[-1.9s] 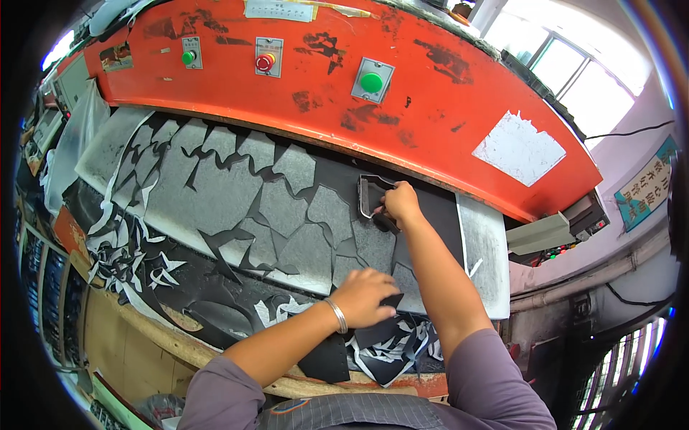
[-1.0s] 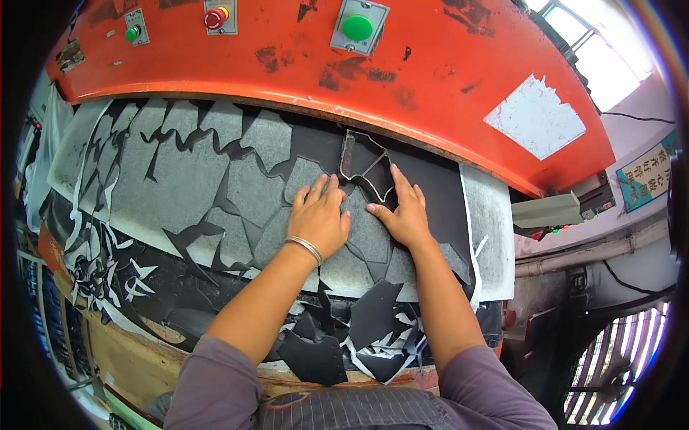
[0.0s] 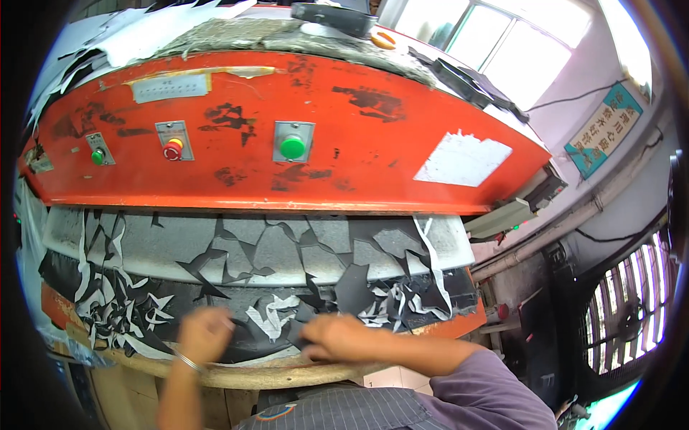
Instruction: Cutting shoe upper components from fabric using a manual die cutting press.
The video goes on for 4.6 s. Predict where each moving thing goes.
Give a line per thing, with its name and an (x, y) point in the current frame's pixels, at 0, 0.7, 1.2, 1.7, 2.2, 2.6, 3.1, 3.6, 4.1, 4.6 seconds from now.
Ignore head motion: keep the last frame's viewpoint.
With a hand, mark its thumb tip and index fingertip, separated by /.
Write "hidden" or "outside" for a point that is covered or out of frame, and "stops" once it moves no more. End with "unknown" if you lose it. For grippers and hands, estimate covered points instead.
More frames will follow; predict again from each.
metal cutting die: (318, 211) (318, 211) (327, 314) (364, 246) (354, 237) (360, 235) (357, 241) (362, 232) stops
sliding press table with wooden handle: (269, 301) (248, 309) (267, 321) stops
left hand: (223, 324)/(221, 313) (300, 369)/(296, 368) (312, 331)/(292, 290) (305, 323)/(297, 308) (342, 276)/(339, 265) (344, 270)/(344, 258) (339, 269)/(341, 263) (328, 260)/(327, 252) (326, 244)/(330, 237) (324, 237)/(329, 229)
right hand: (309, 352)/(306, 331) (324, 290)/(316, 282) (319, 305)/(312, 299) (378, 227)/(364, 230) (374, 226)/(381, 209) (370, 261)/(376, 241) (369, 234)/(358, 221) (378, 234)/(382, 237) (357, 269)/(373, 247) (353, 270)/(369, 249)

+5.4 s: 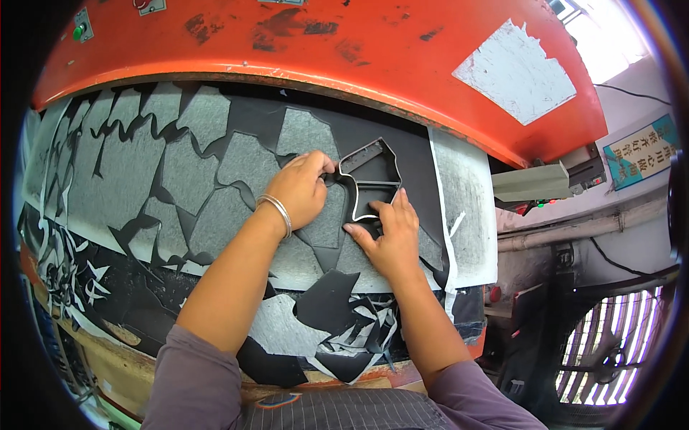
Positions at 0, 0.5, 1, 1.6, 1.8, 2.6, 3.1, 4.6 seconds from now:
metal cutting die: (370, 178) (369, 184) (367, 179) (346, 186) (346, 186) (346, 186) (342, 172) (389, 204)
sliding press table with wooden handle: (237, 296) (237, 296) (237, 296) (237, 296) (237, 296) (216, 280) (251, 302) (251, 302)
left hand: (316, 179)/(324, 166) (316, 182)/(325, 168) (319, 183)/(325, 169) (117, 134)/(105, 112) unknown
right hand: (348, 231)/(376, 207) (353, 233)/(386, 186) (355, 227)/(384, 181) (309, 196)/(355, 136) (212, 61)/(264, 26) (308, 400)/(308, 375) (307, 198)/(328, 182) (393, 245)/(418, 213)

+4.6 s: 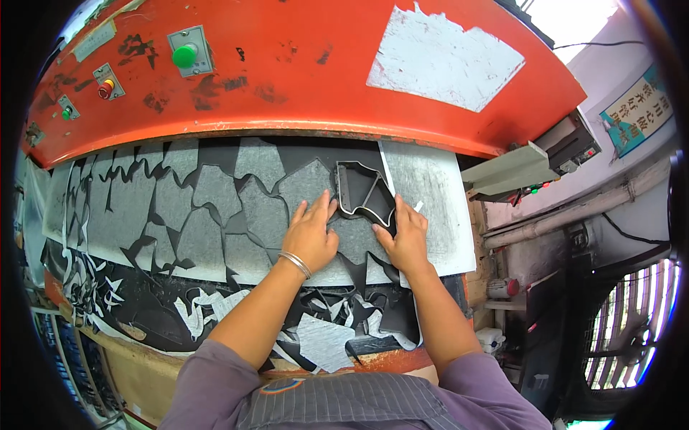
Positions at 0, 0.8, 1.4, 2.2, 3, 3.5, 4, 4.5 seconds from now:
metal cutting die: (365, 192) hidden hidden (364, 212) (402, 306) (412, 265) (400, 233) (307, 183)
black fabric sheet with cutouts: (235, 177) (235, 177) (235, 177) (235, 177) (235, 177) (208, 198) (200, 216) (195, 214)
sliding press table with wooden handle: (237, 296) (237, 296) (210, 256) (220, 294) stops
grey cut fabric piece: hidden hidden hidden hidden (339, 383) (303, 371) stops
left hand: (329, 232)/(324, 192) (42, 177)/(30, 176) (247, 368)/(245, 361) (334, 305)/(328, 273) (346, 361)/(351, 332) (279, 176)/(266, 179) (283, 221)/(272, 222) (283, 243)/(266, 219)
right hand: (376, 229)/(400, 197) (124, 138)/(151, 94) (299, 375)/(295, 356) (368, 239)/(381, 205) (410, 344)/(404, 316) (414, 302)/(430, 280) (414, 279)/(425, 263) (326, 227)/(344, 180)

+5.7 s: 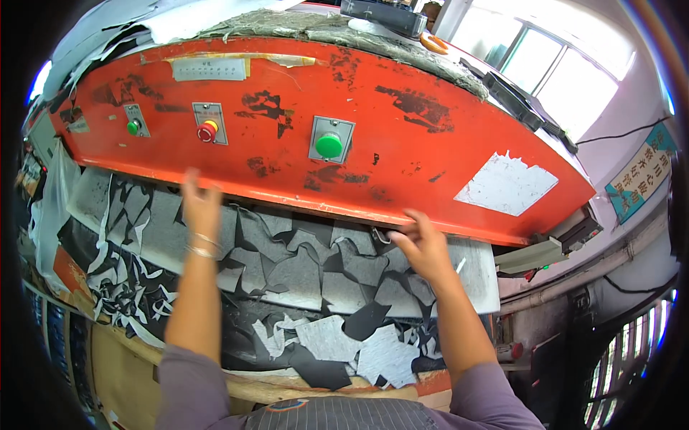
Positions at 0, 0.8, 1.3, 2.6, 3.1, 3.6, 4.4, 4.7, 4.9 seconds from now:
metal cutting die: (382, 234) (382, 234) (382, 234) (419, 268) (426, 267) (422, 267) hidden hidden hidden
sliding press table with wooden handle: (264, 314) (282, 291) (288, 352) (288, 352) (288, 352) (288, 352) (288, 352) (283, 335) (296, 332)
left hand: (211, 184)/(187, 170) (307, 376)/(306, 374) (307, 394)/(303, 394) (391, 312)/(385, 295) (400, 306)/(400, 292) (403, 299)/(400, 278) (111, 248)/(107, 228) (280, 413)/(279, 408) (299, 413)/(295, 411)
right hand: (389, 236)/(405, 210) (343, 391)/(341, 369) (386, 297)/(390, 267) (419, 295)/(442, 264) (429, 298)/(449, 271) (430, 288)/(448, 262) (275, 303)/(292, 286) (339, 428)/(339, 408) (340, 420)/(339, 405)

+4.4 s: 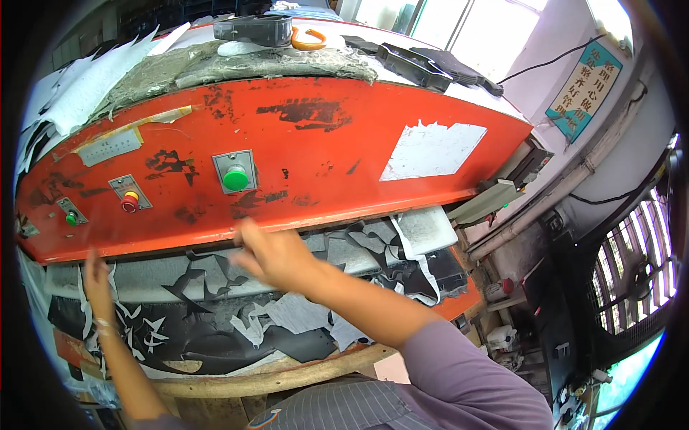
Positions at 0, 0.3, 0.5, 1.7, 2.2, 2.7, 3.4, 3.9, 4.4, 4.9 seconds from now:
metal cutting die: hidden hidden hidden (420, 320) (399, 357) (399, 357) hidden hidden hidden hidden
sliding press table with wooden handle: (264, 304) (262, 303) (274, 299) (230, 309) stops
black cut fabric piece: (334, 296) (334, 296) (334, 296) (334, 296) (334, 296) (326, 335) hidden hidden hidden hidden
grey cut fabric piece: (296, 314) (296, 314) (296, 314) (296, 314) (293, 339) (252, 375) (300, 357) (277, 417) outside outside
stack of grey cut fabric pieces: (347, 329) (347, 329) (347, 329) (347, 329) (356, 368) (354, 362) (340, 340) (301, 348) hidden hidden
left hand: (105, 267)/(98, 252) (274, 373)/(273, 370) (293, 372)/(289, 371) (399, 340)/(389, 313) (278, 336)/(266, 331) (243, 368)/(229, 356) (287, 345)/(276, 338) (272, 406)/(260, 389) outside outside
right hand: (238, 261)/(248, 244) (332, 380)/(326, 360) (333, 374)/(326, 358) (410, 348)/(402, 325) (365, 352)/(345, 325) (354, 338)/(333, 319) (332, 318)/(314, 310) (312, 330)/(283, 308) (243, 418)/(221, 402) (317, 195)/(320, 182)

